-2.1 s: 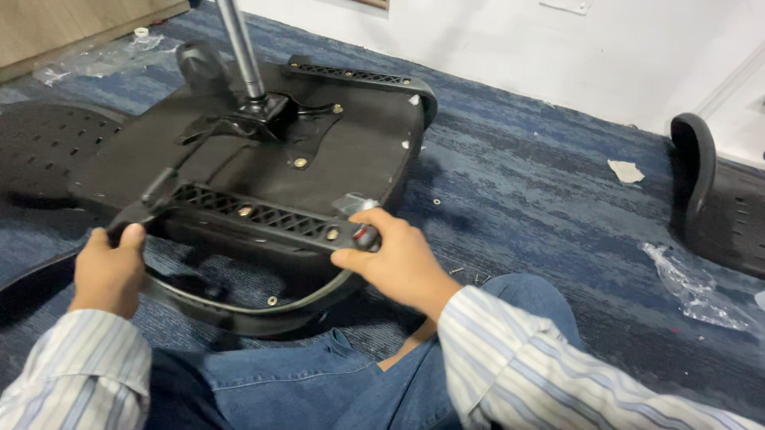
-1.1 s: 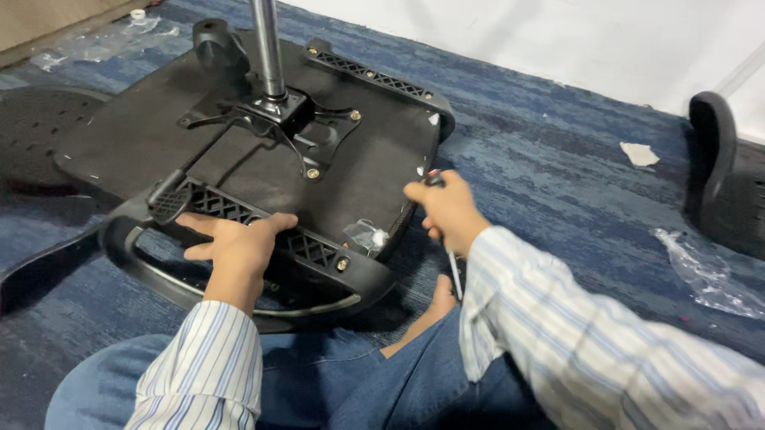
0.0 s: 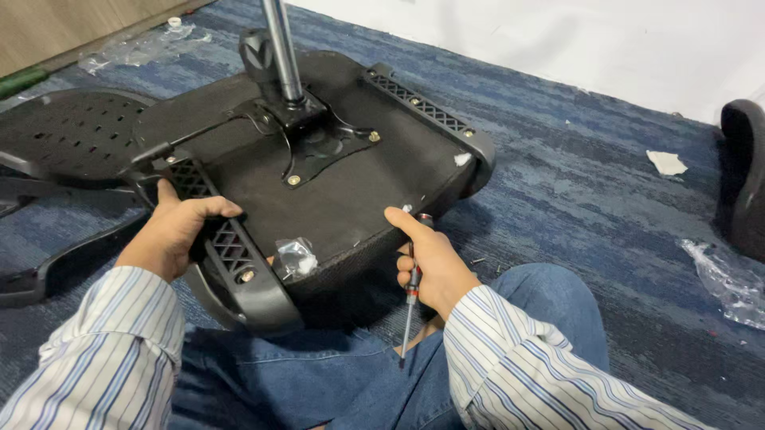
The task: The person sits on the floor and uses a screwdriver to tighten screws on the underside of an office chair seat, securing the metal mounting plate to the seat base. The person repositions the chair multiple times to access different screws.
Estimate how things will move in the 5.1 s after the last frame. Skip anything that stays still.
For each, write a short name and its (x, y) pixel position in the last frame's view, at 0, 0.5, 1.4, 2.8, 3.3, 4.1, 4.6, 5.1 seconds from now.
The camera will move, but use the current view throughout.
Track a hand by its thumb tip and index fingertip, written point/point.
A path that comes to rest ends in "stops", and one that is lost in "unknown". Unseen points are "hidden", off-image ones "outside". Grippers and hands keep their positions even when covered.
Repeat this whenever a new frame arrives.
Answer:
black office chair seat with armrests and metal post: (305, 149) (308, 164) (321, 168) stops
red and black screwdriver: (415, 281) (502, 191) (499, 184) (441, 106) (428, 120) (399, 115) (404, 120) (406, 117)
left hand: (229, 213)/(160, 185) (238, 220)/(192, 197) (238, 240)/(212, 203) (391, 211)/(376, 176) stops
right hand: (391, 213)/(408, 238) (468, 161)/(478, 160) (475, 201)/(500, 210) (455, 58)/(463, 50) (432, 78)/(443, 72) (399, 92)/(386, 62) (410, 106)/(402, 103) (408, 84)/(417, 89)

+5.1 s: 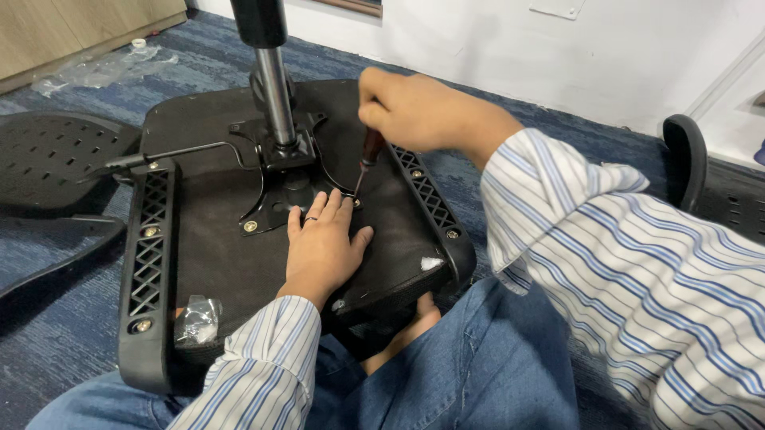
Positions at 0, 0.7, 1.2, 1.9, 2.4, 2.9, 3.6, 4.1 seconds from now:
right hand: (372, 111)/(382, 114) (372, 141)/(345, 105) (357, 130)/(376, 108) (366, 121)/(366, 110) (383, 131)/(372, 124) (374, 136)/(372, 126) (368, 94)/(399, 87) (372, 113)/(391, 102)

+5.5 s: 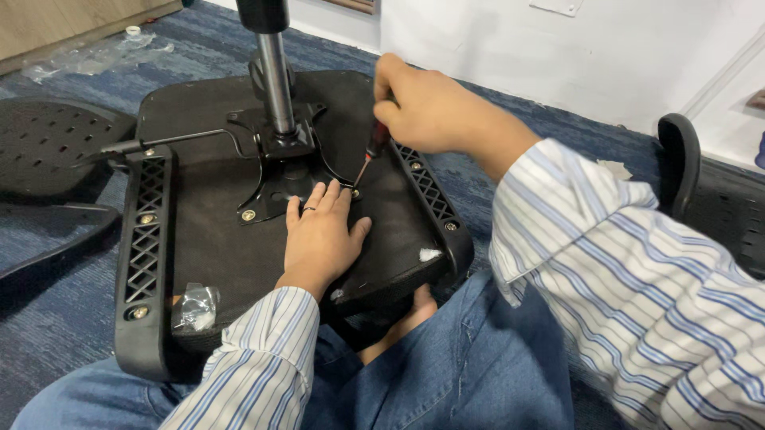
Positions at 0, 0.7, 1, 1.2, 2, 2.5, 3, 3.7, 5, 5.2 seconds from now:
red and black screwdriver: (379, 134) (379, 135) (376, 134) (376, 135) (361, 131) (371, 137) (377, 134) (373, 129) (355, 119) (357, 122)
right hand: (381, 110)/(385, 94) (366, 96)/(396, 77) (402, 125)/(380, 118) (364, 102)/(388, 68) (352, 97)/(346, 63) (372, 122)/(367, 118) (390, 123)/(382, 116) (363, 96)/(385, 84) (358, 90)/(333, 33) (348, 102)/(348, 62)

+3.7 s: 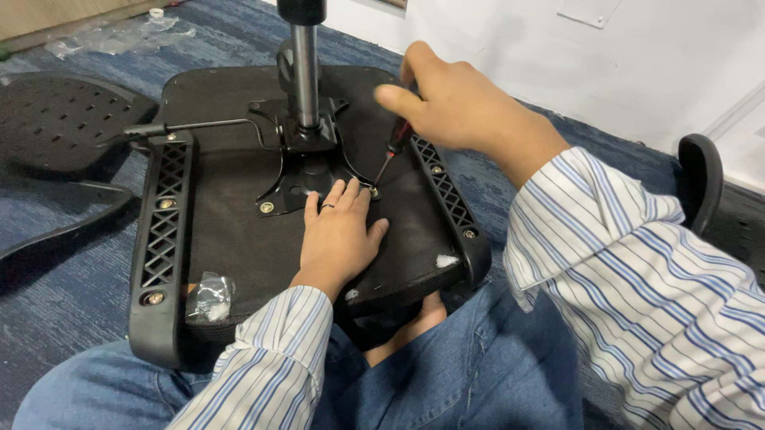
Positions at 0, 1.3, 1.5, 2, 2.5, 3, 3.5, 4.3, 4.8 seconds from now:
red and black screwdriver: (400, 131) (388, 120) (387, 124) (389, 123) (389, 120) (391, 119) stops
right hand: (395, 98)/(417, 88) (394, 92)/(375, 34) (380, 103)/(383, 63) (388, 83)/(389, 58) (397, 71)/(397, 52) (401, 70)/(393, 50) (390, 73)/(396, 55) (398, 68)/(409, 52) (401, 70)/(404, 52)

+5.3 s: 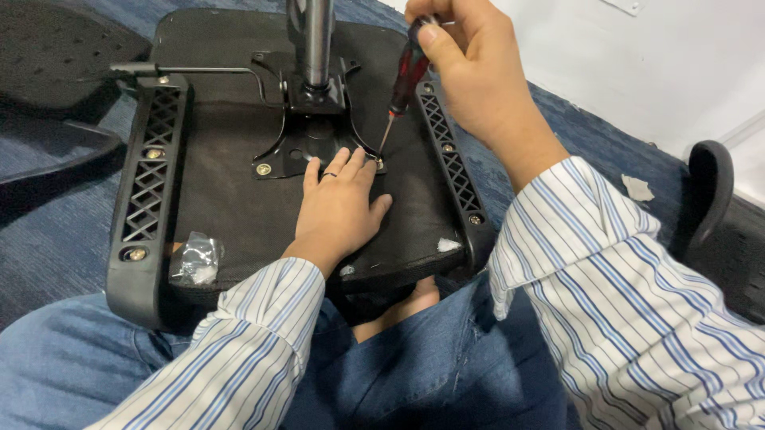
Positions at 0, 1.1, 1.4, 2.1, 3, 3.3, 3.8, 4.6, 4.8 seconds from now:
right hand: (425, 39)/(418, 23) (413, 31)/(419, 26) (416, 36)/(422, 30) (431, 22)/(426, 26) (421, 18)/(418, 28) (430, 13)/(431, 36) (447, 16)/(439, 29) (417, 13)/(421, 29) (421, 23)/(424, 39)

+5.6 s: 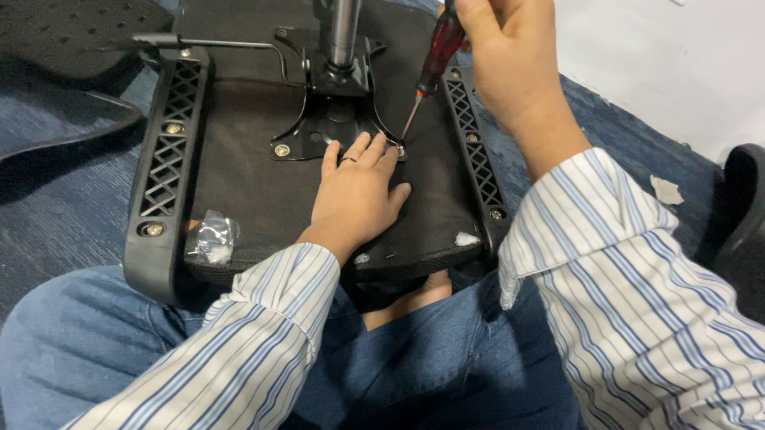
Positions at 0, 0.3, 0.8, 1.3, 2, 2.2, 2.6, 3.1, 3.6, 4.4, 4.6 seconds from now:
right hand: outside/(453, 5) outside/(464, 7) outside/(479, 40) (456, 6)/(465, 44) (450, 10)/(453, 29) (448, 6)/(458, 33) (453, 14)/(458, 32) (444, 27)/(449, 39) (452, 20)/(452, 29) (442, 5)/(457, 31) unknown

